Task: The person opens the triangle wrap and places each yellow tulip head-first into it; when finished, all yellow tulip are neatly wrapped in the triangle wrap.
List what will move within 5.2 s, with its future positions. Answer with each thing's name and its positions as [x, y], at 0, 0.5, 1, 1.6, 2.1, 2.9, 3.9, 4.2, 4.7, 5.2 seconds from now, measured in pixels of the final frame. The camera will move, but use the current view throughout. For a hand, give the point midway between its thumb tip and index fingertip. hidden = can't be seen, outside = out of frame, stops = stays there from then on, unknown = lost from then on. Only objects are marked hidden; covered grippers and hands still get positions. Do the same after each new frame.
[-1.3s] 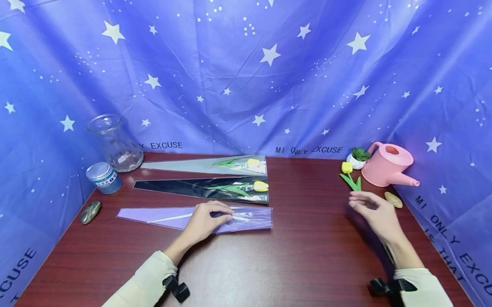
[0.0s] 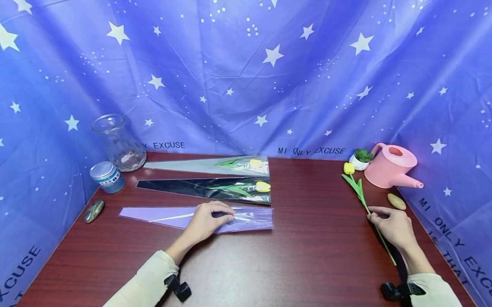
yellow tulip with green stem: [364, 204] [360, 186] [354, 180] [344, 197] [313, 203] [293, 210] [291, 210] [291, 209] [291, 210] [276, 216]
right hand: [374, 214] [364, 199] [349, 194] [329, 205] [304, 211] [305, 203] [325, 194] [321, 199] [324, 205] [308, 216]

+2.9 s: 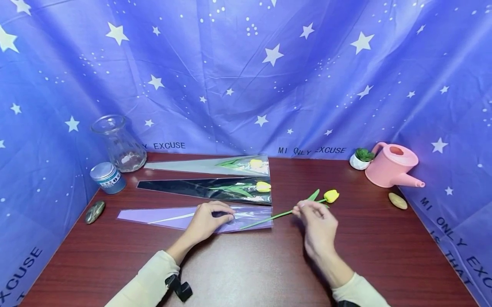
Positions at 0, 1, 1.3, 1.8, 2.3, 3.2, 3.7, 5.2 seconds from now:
yellow tulip with green stem: [294, 211] [292, 209] [291, 209] [292, 210] [277, 216] [256, 219] [257, 219] [234, 219]
right hand: [306, 203] [325, 194] [322, 199] [325, 205] [309, 216] [286, 219] [300, 217] [278, 218]

